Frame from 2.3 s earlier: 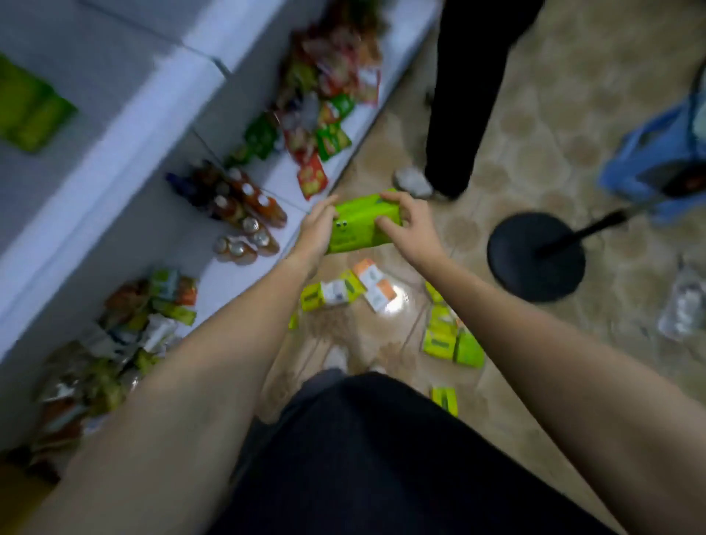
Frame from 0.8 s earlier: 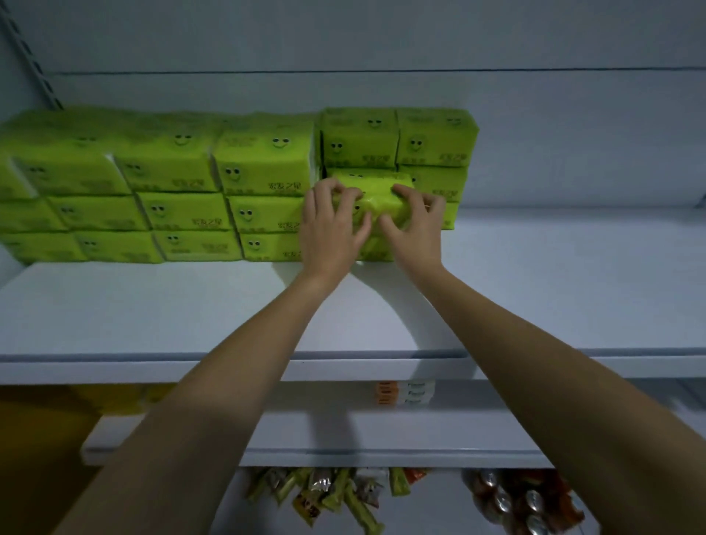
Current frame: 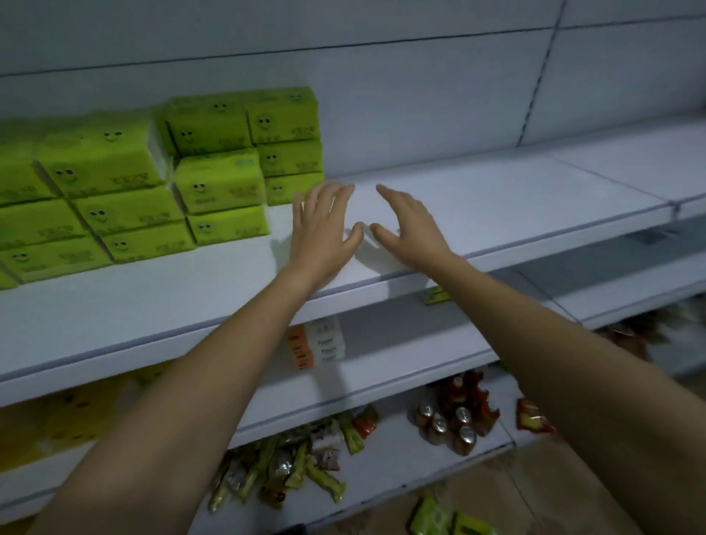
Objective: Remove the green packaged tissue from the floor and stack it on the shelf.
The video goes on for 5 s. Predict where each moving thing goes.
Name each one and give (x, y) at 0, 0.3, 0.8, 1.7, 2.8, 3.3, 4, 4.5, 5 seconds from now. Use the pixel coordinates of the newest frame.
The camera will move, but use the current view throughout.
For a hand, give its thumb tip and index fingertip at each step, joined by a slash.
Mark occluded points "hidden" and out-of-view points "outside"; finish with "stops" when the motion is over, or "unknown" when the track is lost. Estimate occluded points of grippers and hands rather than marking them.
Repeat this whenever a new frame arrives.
green smiley tissue pack: outside outside outside outside outside outside (251, 140) (216, 144) (203, 139)
left hand: (362, 221)/(348, 188) (616, 327)/(601, 275) outside outside outside (652, 358)/(614, 312) (222, 149)/(211, 109) (179, 142)/(179, 122) (253, 164)/(246, 125)
right hand: (373, 223)/(380, 185) (616, 308)/(635, 271) outside outside outside outside (275, 171)/(285, 120) (233, 154)/(246, 116) (272, 178)/(286, 130)

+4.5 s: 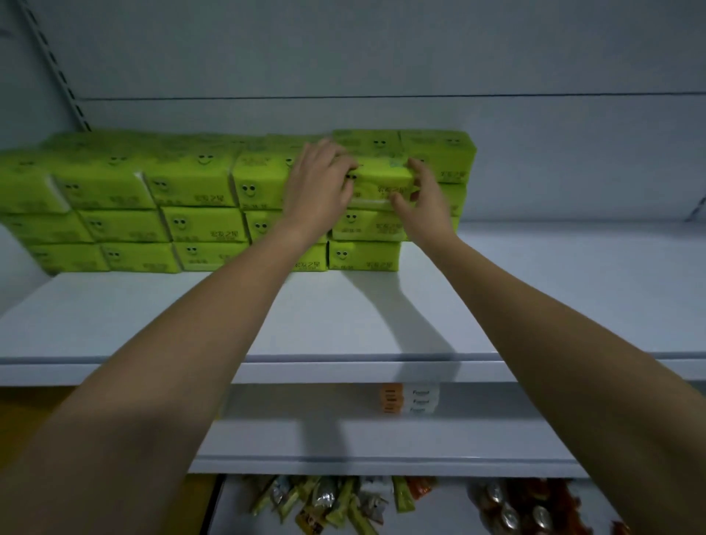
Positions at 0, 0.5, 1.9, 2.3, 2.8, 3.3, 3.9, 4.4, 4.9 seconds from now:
green smiley tissue pack: outside outside outside outside outside outside (592, 292) (452, 259) (438, 237)
left hand: (349, 175)/(351, 157) (414, 207)/(415, 168) outside outside outside outside/(644, 521) (581, 312)/(540, 264) (423, 274)/(436, 256) (433, 277)/(426, 250)
right hand: (391, 193)/(410, 158) (425, 221)/(448, 176) outside outside outside outside (662, 322)/(639, 268) (484, 271)/(484, 250) (458, 265)/(465, 236)

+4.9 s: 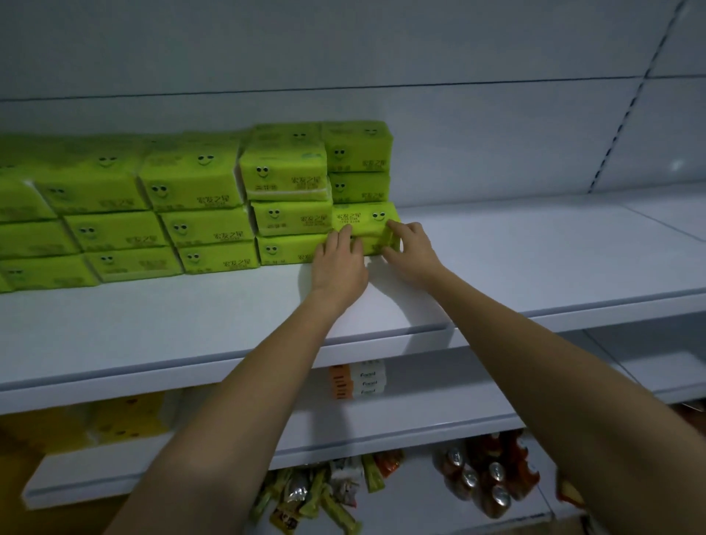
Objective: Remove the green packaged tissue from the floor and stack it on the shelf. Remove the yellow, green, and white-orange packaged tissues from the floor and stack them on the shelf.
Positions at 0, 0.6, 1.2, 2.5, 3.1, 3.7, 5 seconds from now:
yellow-green tissue pack with white edge: outside outside outside outside (604, 526) (525, 339) hidden
left hand: (361, 263)/(354, 238) (491, 352)/(467, 321) outside outside (569, 514)/(537, 485) (510, 336)/(489, 316) outside/(592, 504)
right hand: (384, 249)/(390, 221) (521, 326)/(521, 293) outside outside outside/(609, 500) (529, 347)/(539, 328) (613, 532)/(616, 503)

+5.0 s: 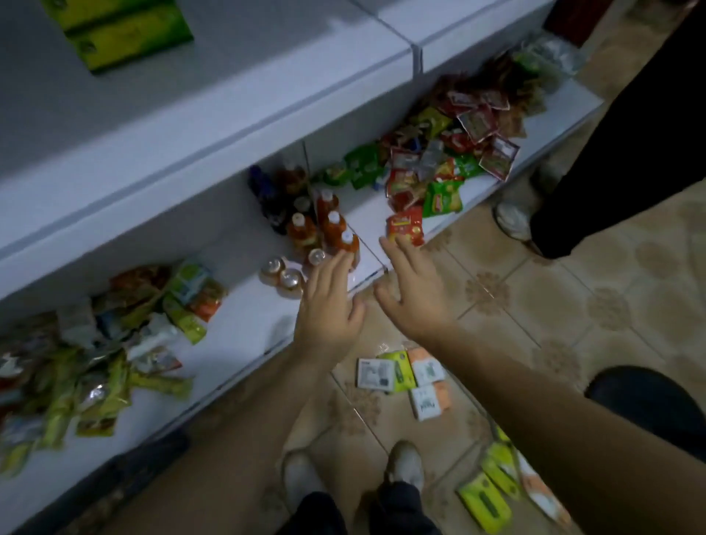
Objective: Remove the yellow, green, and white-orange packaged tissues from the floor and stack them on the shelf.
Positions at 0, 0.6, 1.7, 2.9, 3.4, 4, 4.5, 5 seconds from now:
white-orange Facial tissue pack: (376, 374) (376, 374) (369, 360) outside outside outside stops
left hand: (362, 289)/(353, 253) (364, 395)/(358, 377) (339, 356)/(342, 365) outside outside (187, 462)/(157, 427) (368, 454)/(365, 425) (391, 363)/(385, 344)
right hand: (374, 276)/(382, 236) (387, 389)/(390, 371) (378, 368)/(388, 331) outside outside (230, 429)/(230, 356) (421, 442)/(427, 416) (387, 388)/(401, 377)

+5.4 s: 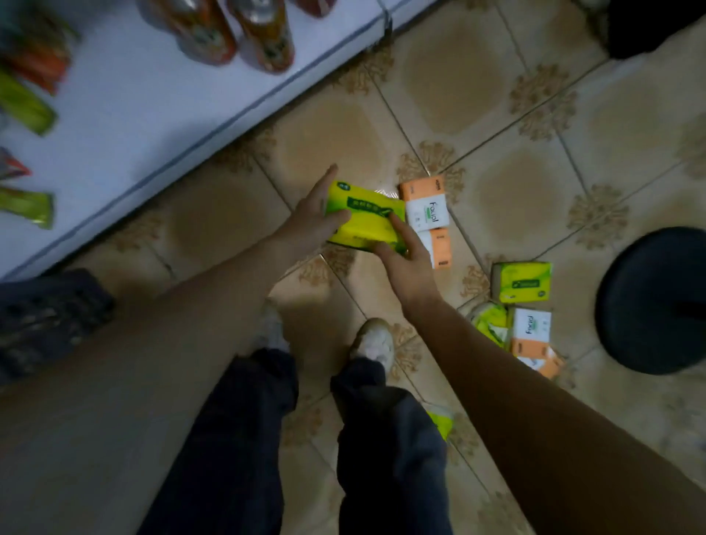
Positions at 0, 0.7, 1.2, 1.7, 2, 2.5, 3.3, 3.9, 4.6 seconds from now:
white-orange Facial tissue pack: (435, 248) (435, 248) (435, 248) (435, 248) (435, 248) (435, 248) (435, 248) (435, 248) (430, 265)

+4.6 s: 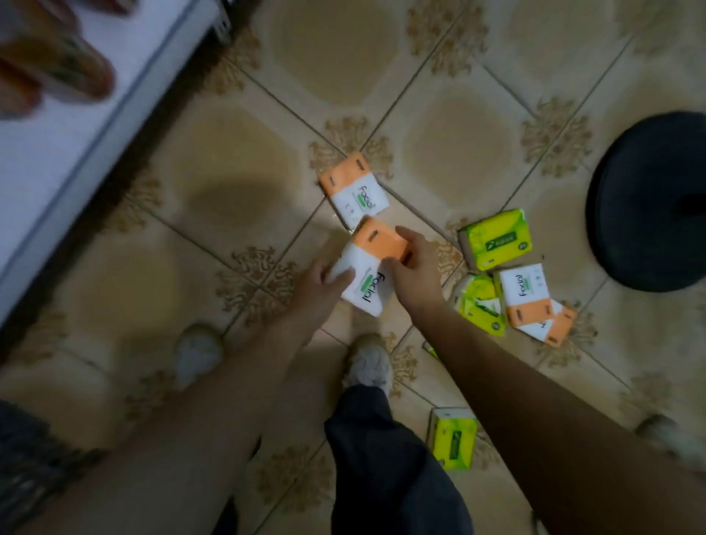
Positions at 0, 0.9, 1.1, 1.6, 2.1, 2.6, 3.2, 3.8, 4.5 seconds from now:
white-orange Facial tissue pack: (354, 191) (354, 191) (354, 191) (354, 191) (354, 191) (354, 191) (354, 191) (340, 265) hidden

